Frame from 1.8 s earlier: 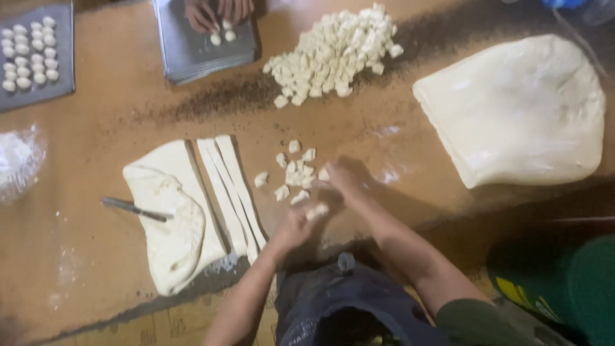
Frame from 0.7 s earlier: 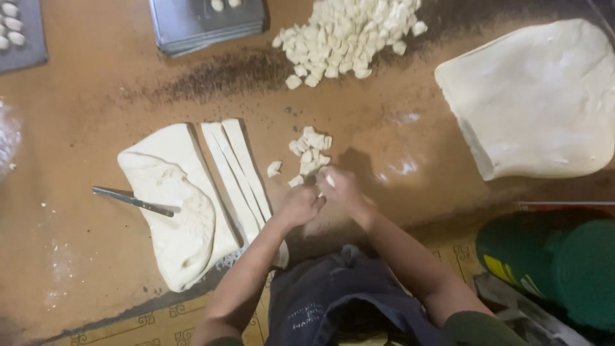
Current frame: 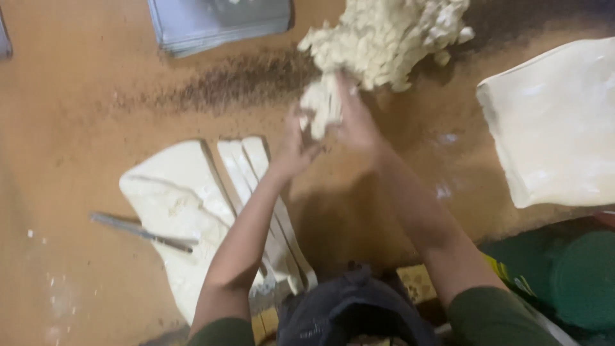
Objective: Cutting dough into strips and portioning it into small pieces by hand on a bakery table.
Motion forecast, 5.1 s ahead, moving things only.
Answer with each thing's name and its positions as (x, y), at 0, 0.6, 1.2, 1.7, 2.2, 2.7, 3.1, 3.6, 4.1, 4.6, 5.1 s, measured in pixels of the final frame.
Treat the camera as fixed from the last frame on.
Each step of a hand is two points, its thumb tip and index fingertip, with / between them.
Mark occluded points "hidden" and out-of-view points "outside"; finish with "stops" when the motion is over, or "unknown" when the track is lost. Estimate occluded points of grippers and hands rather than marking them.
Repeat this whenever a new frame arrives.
long dough strip: (280, 207) (278, 206) (460, 292) (499, 319) (441, 283) (364, 301) (384, 315) (335, 278) (361, 274) (360, 275) (355, 270)
left hand: (322, 142)/(309, 110) (301, 251)/(290, 223) (323, 265)/(307, 258) (356, 303)/(358, 273) (400, 274)/(400, 270) (388, 283)/(393, 272) (391, 254)/(385, 239) (387, 237)/(387, 233) (376, 236)/(385, 210) (372, 252)/(376, 219) (387, 252)/(382, 236)
right hand: (326, 124)/(334, 72) (236, 160)/(247, 140) (566, 320)/(580, 311) (572, 313)/(602, 317) outside outside (404, 278)/(395, 255) (381, 245)/(389, 234) (378, 244)/(374, 238) (371, 255)/(367, 229) (372, 235)/(373, 197)

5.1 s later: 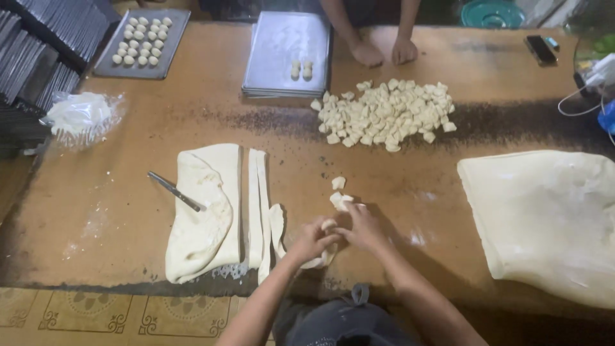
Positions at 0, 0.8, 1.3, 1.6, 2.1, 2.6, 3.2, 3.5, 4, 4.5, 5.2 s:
long dough strip: (312, 261) (307, 262) (301, 265) (291, 256) (286, 252) (279, 243) (280, 237) (300, 236) (300, 233) (320, 220) (327, 224)
left hand: (340, 243)/(340, 229) (325, 229)/(333, 188) (338, 225)/(340, 211) (342, 236)/(338, 240) (338, 232)/(339, 232) (316, 227)/(321, 207) (321, 228)/(324, 206) (334, 244)/(345, 239) (328, 240)/(323, 246) (322, 228)/(327, 222) (328, 234)/(329, 236)
right hand: (334, 233)/(343, 205) (323, 229)/(325, 223) (323, 236)/(327, 222) (336, 214)/(345, 217) (319, 227)/(320, 217) (315, 227)/(313, 222) (320, 225)/(316, 222) (336, 221)/(347, 214) (324, 217)/(331, 216) (312, 229)/(319, 212) (321, 218)/(331, 216)

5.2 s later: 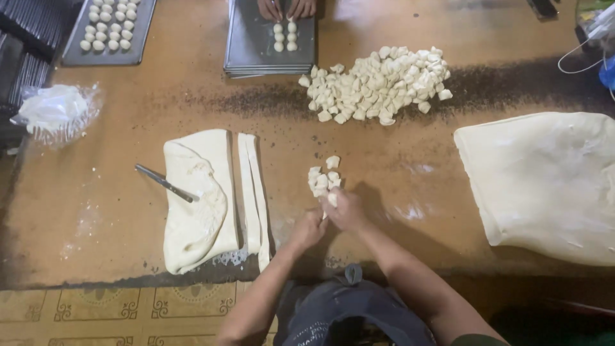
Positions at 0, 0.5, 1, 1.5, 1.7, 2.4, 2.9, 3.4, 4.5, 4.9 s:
long dough strip: (327, 207) (315, 203) (321, 217) (319, 202) (326, 204) (349, 206) hidden hidden hidden hidden
long dough strip: (260, 199) (260, 199) (260, 199) (260, 199) (260, 199) (260, 199) (260, 199) (260, 199) (322, 200) (314, 225)
left hand: (329, 217)/(329, 218) (316, 206)/(321, 195) (312, 229)/(321, 184) (317, 210)/(322, 186) (323, 209)/(332, 198) (347, 220)/(348, 223) (317, 200)/(303, 155) (301, 140)/(289, 119) (292, 224)/(288, 230) (368, 244)/(359, 238)
right hand: (320, 201)/(330, 199) (311, 207)/(310, 195) (315, 224)/(317, 220) (322, 209)/(327, 186) (322, 209)/(321, 199) (345, 206)/(348, 205) (330, 207)/(340, 170) (291, 136)/(291, 127) (376, 162)/(387, 161) (343, 218)/(341, 212)

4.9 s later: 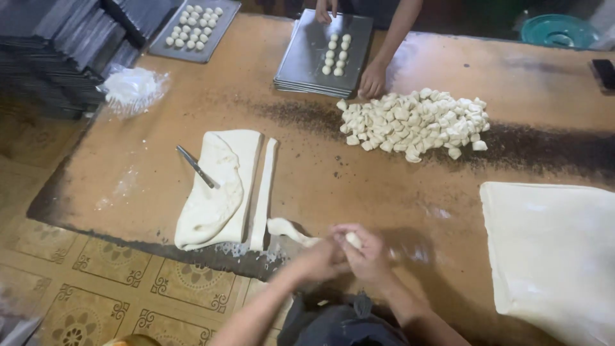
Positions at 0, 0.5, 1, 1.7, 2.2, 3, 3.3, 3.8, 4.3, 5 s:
long dough strip: (312, 241) (299, 228) (308, 242) (307, 239) (302, 241) (298, 235) (303, 242) (297, 239) (288, 233) (291, 227)
left hand: (356, 271)/(350, 263) (350, 214)/(346, 208) (361, 248)/(366, 244) (330, 241)/(344, 213) (351, 240)/(353, 228) (332, 236)/(349, 199) (346, 247)/(356, 246) (329, 236)/(334, 236) (317, 225)/(324, 193) (321, 224)/(323, 225)
right hand: (335, 237)/(334, 230) (340, 211)/(337, 196) (352, 233)/(363, 225) (333, 230)/(340, 211) (351, 236)/(360, 207) (330, 235)/(332, 229) (345, 220)/(360, 222) (321, 232)/(330, 221) (322, 226)/(322, 219) (318, 221)/(317, 217)

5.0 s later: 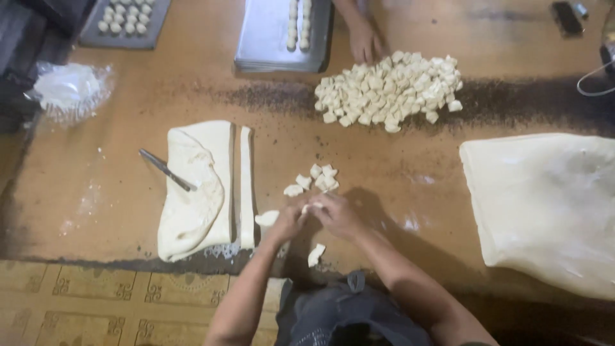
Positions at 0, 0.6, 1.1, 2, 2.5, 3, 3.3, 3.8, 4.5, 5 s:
long dough strip: (281, 217) (320, 207) (322, 206) (332, 206) (323, 205) (328, 205) (336, 202) hidden hidden hidden
bunch of small dough pieces: (316, 180) (316, 180) (316, 180) (316, 180) (316, 180) (316, 180) (316, 180) (338, 150) hidden hidden
left hand: (313, 211)/(315, 212) (324, 213)/(327, 193) (314, 221)/(326, 187) (331, 220)/(326, 224) (325, 210)/(331, 197) (321, 219)/(333, 180) (336, 223)/(327, 230) (349, 168)/(344, 151) (240, 130)/(233, 132) (233, 205)/(230, 184)
right hand: (310, 210)/(308, 207) (314, 211)/(315, 206) (313, 220)/(318, 199) (323, 202)/(328, 202) (321, 210)/(320, 203) (319, 217)/(326, 210) (330, 195)/(339, 201) (331, 172)/(338, 151) (323, 151)/(332, 137) (223, 145)/(224, 142)

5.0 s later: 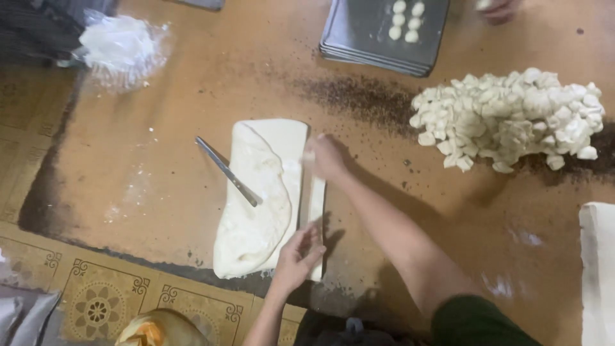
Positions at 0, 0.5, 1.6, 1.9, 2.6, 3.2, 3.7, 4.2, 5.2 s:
long dough strip: (316, 202) (429, 231) (361, 273) (354, 278) (359, 269) (356, 265) (361, 271) (363, 276) (361, 271)
left hand: (322, 250)/(319, 221) (356, 263)/(364, 242) (440, 311)/(433, 303) (424, 295)/(428, 258) (426, 291)/(416, 290) (427, 298)/(411, 294) (426, 279)/(424, 272) (433, 287)/(441, 265) (422, 293)/(416, 294)
right hand: (307, 162)/(309, 158) (511, 256)/(561, 238) (435, 283)/(443, 281) (431, 290)/(442, 256) (430, 269)/(441, 271) (429, 260)/(440, 267) (425, 279)/(433, 270) (430, 287)/(436, 282) (427, 275)/(439, 278)

